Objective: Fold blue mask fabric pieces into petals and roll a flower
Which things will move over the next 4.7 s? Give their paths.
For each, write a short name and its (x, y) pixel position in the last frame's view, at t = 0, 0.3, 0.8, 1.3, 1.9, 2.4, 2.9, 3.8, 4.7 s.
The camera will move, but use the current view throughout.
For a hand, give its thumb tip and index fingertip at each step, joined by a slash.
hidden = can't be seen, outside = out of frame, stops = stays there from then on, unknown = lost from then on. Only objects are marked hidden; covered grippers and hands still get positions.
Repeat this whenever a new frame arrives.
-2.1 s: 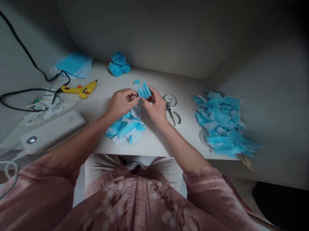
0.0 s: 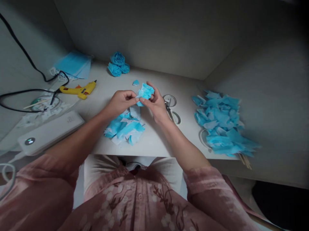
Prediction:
left hand: (142, 100)/(136, 102) (141, 98)/(135, 101) (140, 95)/(137, 96) (141, 97)/(135, 99) (132, 88)/(131, 92) (138, 98)/(137, 99) (137, 100)/(136, 100) (135, 99)/(137, 99) (133, 91)/(131, 94)
right hand: (138, 97)/(143, 84) (145, 92)/(142, 85) (139, 99)/(141, 86) (143, 94)/(143, 97) (143, 96)/(144, 90) (139, 97)/(143, 86) (138, 97)/(142, 87) (140, 96)/(143, 90) (142, 95)/(145, 93)

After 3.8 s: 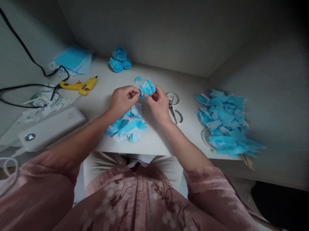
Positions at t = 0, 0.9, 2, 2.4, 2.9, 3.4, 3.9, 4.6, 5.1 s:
layered strip of blue fabric petals: (147, 89) (148, 88) (146, 91) (146, 90) (153, 87) (149, 88) (143, 91) (139, 94) (120, 69)
small white tape backing strip: hidden (142, 92) hidden hidden (82, 58) hidden hidden hidden hidden
left hand: (137, 96)/(139, 96) (135, 88)/(134, 91) (138, 97)/(140, 98) (137, 96)/(139, 97) (71, 58)/(75, 54) unknown
right hand: (143, 93)/(146, 87) (145, 92)/(147, 90) (139, 96)/(144, 83) (140, 95)/(144, 83) (151, 89)/(153, 88) (148, 92)/(150, 91) (142, 97)/(142, 88) (138, 101)/(137, 83) (155, 79)/(151, 72)

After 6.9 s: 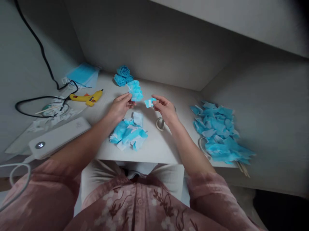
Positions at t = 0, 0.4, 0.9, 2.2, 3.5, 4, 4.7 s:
layered strip of blue fabric petals: (135, 90) (140, 95) (141, 96) (146, 101) (146, 103) stops
small folded blue fabric petal: (150, 103) (143, 106) (142, 106) (144, 110) hidden hidden hidden
left hand: (134, 94)/(134, 97) (139, 97)/(138, 99) (140, 98)/(141, 100) (146, 107)/(144, 102) (145, 112)/(145, 95) (146, 115)/(145, 98) (145, 110)/(144, 97)
right hand: (151, 101)/(150, 97) (145, 106)/(147, 106) (145, 106)/(148, 106) (144, 107)/(147, 110) (144, 109)/(143, 102) (146, 106)/(146, 105) (143, 109)/(144, 104)

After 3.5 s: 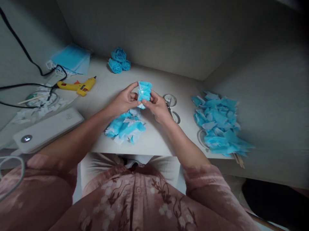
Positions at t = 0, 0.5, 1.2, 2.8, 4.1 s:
layered strip of blue fabric petals: (144, 93) (146, 93) (146, 93) (147, 92) (149, 88)
left hand: (143, 103)/(143, 83) (144, 106)/(144, 87) (143, 101)/(142, 86) (144, 105)/(143, 86) (140, 98)/(140, 98)

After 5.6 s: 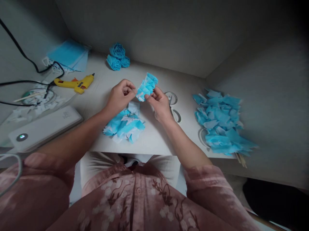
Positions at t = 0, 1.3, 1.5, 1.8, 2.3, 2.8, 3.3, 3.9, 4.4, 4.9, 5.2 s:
layered strip of blue fabric petals: (147, 87) (153, 82) (150, 83) (146, 81) (145, 76) (151, 77) (150, 81) (145, 78) stops
left hand: (136, 92)/(134, 90) (133, 84)/(136, 87) (137, 89)/(137, 92) (140, 93)/(140, 92) (141, 86)/(141, 87) (142, 81)/(140, 84) (147, 94)/(139, 95) (144, 90)/(138, 92) (144, 89)/(140, 91) (137, 80)/(133, 85) (143, 92)/(142, 94)
right hand: (143, 93)/(144, 89) (152, 90)/(151, 84) (150, 90)/(150, 86) (144, 89)/(145, 82) (144, 85)/(144, 73) (149, 84)/(149, 76) (146, 88)/(146, 86) (147, 89)/(144, 86) (146, 90)/(144, 82) (148, 88)/(148, 81) (146, 89)/(146, 82)

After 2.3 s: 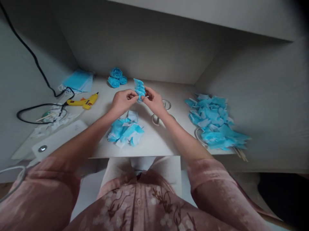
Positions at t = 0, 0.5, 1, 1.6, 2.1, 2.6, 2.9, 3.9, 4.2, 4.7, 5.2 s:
left hand: (137, 97)/(137, 98) (137, 94)/(136, 96) (142, 103)/(136, 105) (139, 100)/(135, 102) (139, 100)/(136, 101) (133, 93)/(130, 97) (139, 102)/(139, 103) (138, 103)/(138, 103) (136, 104)/(137, 103) (136, 104)/(138, 103) (134, 95)/(133, 98)
right hand: (139, 96)/(138, 87) (143, 95)/(142, 89) (140, 98)/(141, 97) (141, 99)/(139, 97) (141, 100)/(139, 94) (143, 99)/(143, 93) (141, 99)/(141, 94) (139, 101)/(140, 94) (140, 102)/(139, 94) (140, 101)/(140, 94) (142, 97)/(143, 92)

